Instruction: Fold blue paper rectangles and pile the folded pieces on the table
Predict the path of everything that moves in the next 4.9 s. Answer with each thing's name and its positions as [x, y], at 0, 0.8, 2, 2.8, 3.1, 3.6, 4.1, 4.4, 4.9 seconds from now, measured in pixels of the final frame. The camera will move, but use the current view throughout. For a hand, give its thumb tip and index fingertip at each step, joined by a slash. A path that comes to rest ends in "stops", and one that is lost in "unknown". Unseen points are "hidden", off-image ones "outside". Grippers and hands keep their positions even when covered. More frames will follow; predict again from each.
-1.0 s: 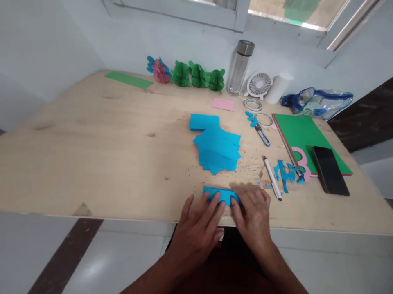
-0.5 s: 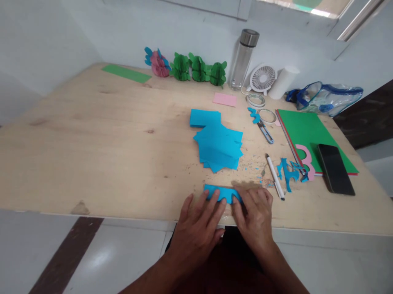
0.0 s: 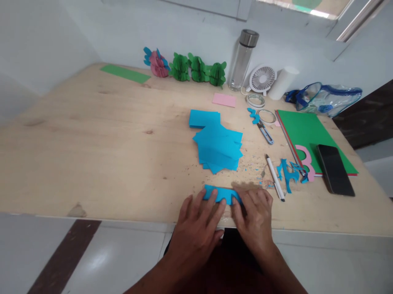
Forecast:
left hand: [222, 229]/[225, 203] [222, 227]/[224, 203] [221, 225]/[223, 202] [220, 226]/[222, 203] [219, 225]/[221, 203] [218, 224]/[222, 205] [220, 226]/[224, 203] [217, 225]/[222, 204] [201, 228]/[204, 199]
right hand: [236, 200]/[233, 190] [222, 189]/[224, 192] [222, 187]/[224, 192] [222, 188]/[223, 192] [223, 187]/[223, 191] [225, 216]/[219, 202] [245, 228]/[242, 211] [226, 229]/[225, 207] [227, 229]/[227, 208]

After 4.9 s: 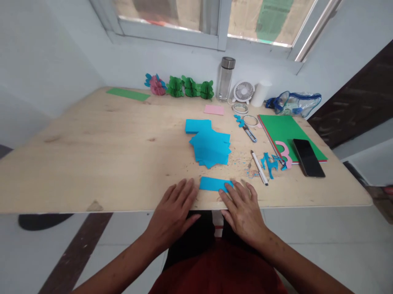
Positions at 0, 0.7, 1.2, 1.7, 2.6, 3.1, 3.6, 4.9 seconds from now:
blue paper rectangle: [217, 185] [215, 185] [214, 187] [211, 200] [207, 154] stops
left hand: [200, 211]/[200, 186] [201, 210]/[203, 189] [202, 213]/[208, 193] [194, 209]/[203, 206] [194, 126]/[191, 121] [195, 123]/[194, 118] [195, 119]/[194, 114] unknown
right hand: [221, 210]/[219, 192] [227, 210]/[225, 194] [225, 206]/[222, 190] [229, 206]/[219, 198] [210, 161]/[206, 153] [208, 171]/[202, 166] [208, 175]/[204, 169] [232, 166]/[237, 179]

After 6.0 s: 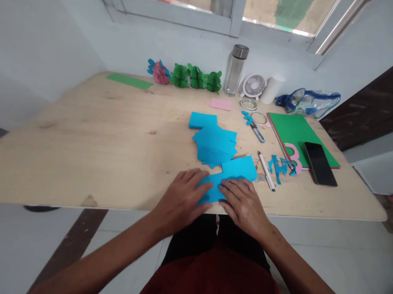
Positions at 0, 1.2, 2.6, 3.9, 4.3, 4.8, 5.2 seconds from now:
blue paper rectangle: [213, 188] [207, 194] [204, 189] [205, 189] stops
left hand: [210, 197]/[214, 184] [193, 204]/[200, 203] [206, 213]/[209, 196] stops
right hand: [221, 201]/[218, 189] [221, 210]/[219, 198] [215, 187]/[214, 184] [217, 186]/[215, 180] [213, 205]/[209, 194] [214, 214]/[211, 198] [223, 213]/[219, 199]

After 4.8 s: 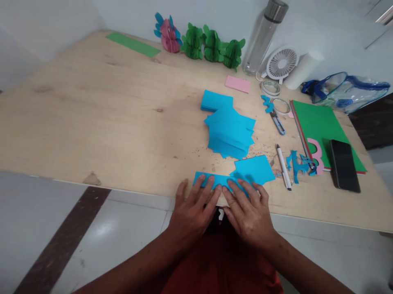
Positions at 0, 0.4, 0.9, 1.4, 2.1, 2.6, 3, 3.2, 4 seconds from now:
blue paper rectangle: [218, 181] [217, 183] [216, 184] [218, 184] [217, 184] [216, 186] [213, 190] [212, 194] [239, 130]
left hand: [216, 205]/[221, 189] [215, 205]/[221, 189] [189, 203]/[196, 185] [216, 214]/[219, 192] [199, 209]/[205, 190] [207, 208]/[211, 184] [195, 202]/[207, 192] [194, 201]/[206, 194] [209, 185]/[217, 172]
right hand: [224, 208]/[222, 191] [233, 209]/[231, 193] [233, 210]/[231, 194] [234, 211]/[232, 194] [219, 214]/[217, 195] [222, 192]/[222, 176] [218, 191]/[218, 179] [215, 193]/[220, 186] [243, 137]/[244, 134]

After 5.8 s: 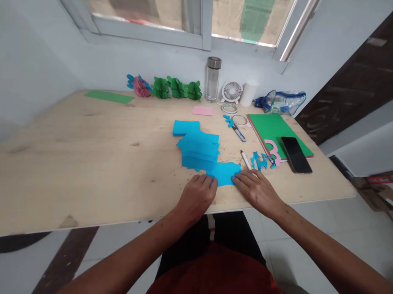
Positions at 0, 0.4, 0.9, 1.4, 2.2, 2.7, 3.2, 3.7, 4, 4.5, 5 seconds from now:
blue paper rectangle: [222, 177] [225, 177] [222, 183] [213, 191] [206, 194] [206, 196] [206, 193] [205, 195] [205, 195] stops
left hand: [211, 185]/[214, 186] [214, 182]/[214, 187] [215, 193]/[215, 193] [206, 196]/[208, 182] [202, 173]/[210, 171] [190, 207]/[196, 207] [191, 193]/[192, 186] [187, 195]/[190, 189] [190, 200]/[194, 191] [206, 217]/[209, 200] [204, 219]/[207, 202]
right hand: [240, 187]/[231, 181] [239, 184]/[232, 180] [233, 195]/[228, 187] [229, 202]/[222, 200] [223, 207]/[217, 204] [219, 205]/[214, 204] [218, 193]/[218, 194] [216, 192]/[218, 197] [214, 189]/[217, 193] stops

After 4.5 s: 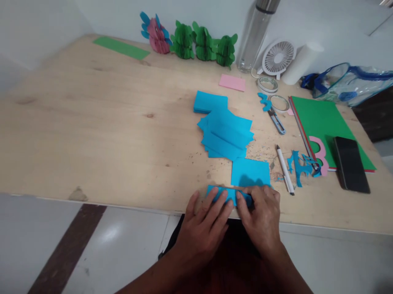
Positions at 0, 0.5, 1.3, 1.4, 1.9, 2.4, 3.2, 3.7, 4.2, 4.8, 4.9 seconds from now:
left hand: [226, 223]/[233, 206] [224, 225]/[230, 207] [224, 224]/[229, 206] [224, 224]/[229, 206] [222, 223]/[228, 205] [221, 220]/[230, 205] [225, 222]/[231, 205] [219, 221]/[229, 206] [209, 225]/[219, 205] [204, 224]/[214, 206] [205, 224]/[214, 206]
right hand: [240, 194]/[242, 199] [239, 193]/[241, 198] [239, 192]/[240, 196] [239, 192]/[241, 197] [239, 191]/[240, 196] [239, 190]/[240, 195] [248, 222]/[243, 206] [237, 224]/[232, 206] [239, 224]/[234, 207] [255, 227]/[248, 212] [244, 229]/[241, 212]

